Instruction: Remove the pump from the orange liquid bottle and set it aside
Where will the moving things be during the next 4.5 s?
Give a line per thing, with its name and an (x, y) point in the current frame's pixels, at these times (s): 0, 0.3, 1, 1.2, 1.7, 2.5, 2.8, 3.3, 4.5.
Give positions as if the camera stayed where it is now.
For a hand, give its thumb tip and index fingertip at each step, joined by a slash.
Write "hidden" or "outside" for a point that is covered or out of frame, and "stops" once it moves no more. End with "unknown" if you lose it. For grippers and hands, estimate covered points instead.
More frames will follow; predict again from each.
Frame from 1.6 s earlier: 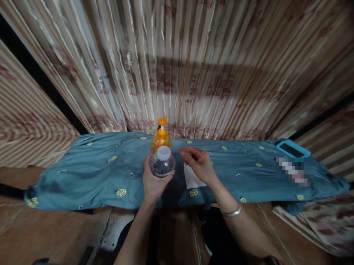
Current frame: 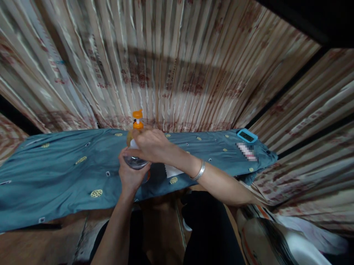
white bottle cap: (134, 144) (133, 146) (183, 151) (207, 164) (216, 166) stops
orange translucent bottle: (132, 137) (132, 137) (132, 137) (132, 137) (132, 137) (137, 138) (141, 133) (178, 139) (191, 180)
orange pump with white tube: (138, 121) (138, 121) (138, 121) (138, 121) (138, 121) (137, 123) (150, 111) (185, 114) (193, 145)
left hand: (149, 161)/(127, 148) (149, 161)/(128, 148) (150, 163)/(128, 149) (151, 162)/(128, 148) (151, 163)/(117, 145) (154, 166)/(113, 147) (156, 167)/(114, 147) (188, 185)/(173, 159) (194, 198)/(186, 180)
right hand: (126, 148)/(134, 137) (126, 148)/(130, 134) (181, 156)/(183, 150) (204, 163)/(207, 162) (214, 166)/(215, 163) (132, 134)/(137, 123) (142, 118)/(146, 117) (179, 121)/(182, 120) (194, 156)/(189, 146)

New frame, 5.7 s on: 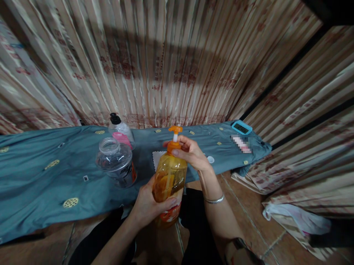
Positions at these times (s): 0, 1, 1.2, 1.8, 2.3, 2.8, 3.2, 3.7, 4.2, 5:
orange translucent bottle: (169, 185) (170, 186) (171, 186) (173, 186) (174, 182) (173, 183) (173, 179) (178, 177) (175, 175) (166, 168)
orange pump with white tube: (174, 143) (179, 145) (180, 145) (181, 145) (193, 137) (215, 135) (256, 123) (269, 117) (288, 146) (218, 154)
left hand: (176, 198)/(169, 177) (177, 200)/(171, 177) (178, 199)/(172, 177) (178, 199)/(171, 172) (178, 201)/(171, 171) (175, 200)/(170, 170) (175, 195)/(168, 168) (179, 192)/(173, 166) (178, 189)/(171, 165) (171, 182)/(157, 165)
right hand: (171, 153)/(170, 143) (179, 153)/(171, 142) (177, 154)/(175, 145) (182, 150)/(174, 144) (193, 143)/(189, 135) (210, 138)/(209, 130) (263, 119)/(249, 120) (275, 113)/(263, 112) (301, 139)/(291, 142) (214, 153)/(217, 152)

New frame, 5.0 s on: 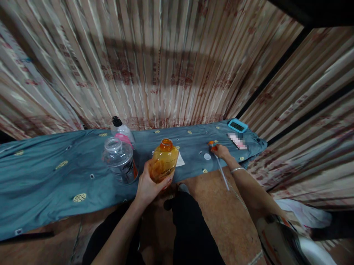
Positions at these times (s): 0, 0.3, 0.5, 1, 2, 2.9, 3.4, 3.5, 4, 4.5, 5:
clear plastic bottle with orange and silver label: (121, 161) (121, 161) (121, 161) (121, 161) (121, 161) (148, 175) (187, 161) (192, 159) (203, 152) (195, 154) (197, 154)
orange translucent bottle: (164, 163) (163, 158) (161, 151) (168, 143) stops
left hand: (169, 176)/(156, 162) (168, 172)/(156, 157) (168, 164)/(154, 150) (172, 152)/(162, 142) (128, 170)/(84, 162) (164, 184)/(145, 164) unknown
right hand: (211, 150)/(214, 149) (213, 151)/(217, 150) (214, 143)/(216, 140) (185, 143)/(183, 144) (190, 151)/(185, 150) (173, 176)/(162, 171) (204, 175)/(189, 172) (208, 173)/(190, 169) (216, 165)/(204, 162) (211, 165)/(203, 162) (212, 165)/(205, 162)

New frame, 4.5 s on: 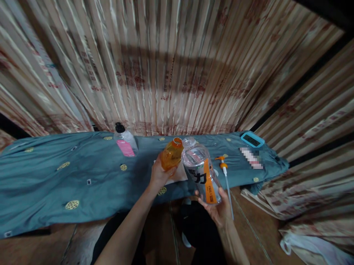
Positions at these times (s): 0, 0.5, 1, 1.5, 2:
clear plastic bottle with orange and silver label: (201, 171) (203, 172) (205, 174) (212, 181) (214, 185)
right hand: (218, 188)/(208, 182) (220, 188)/(211, 181) (226, 193)/(217, 186) (233, 216)/(226, 199) (235, 225)/(229, 201)

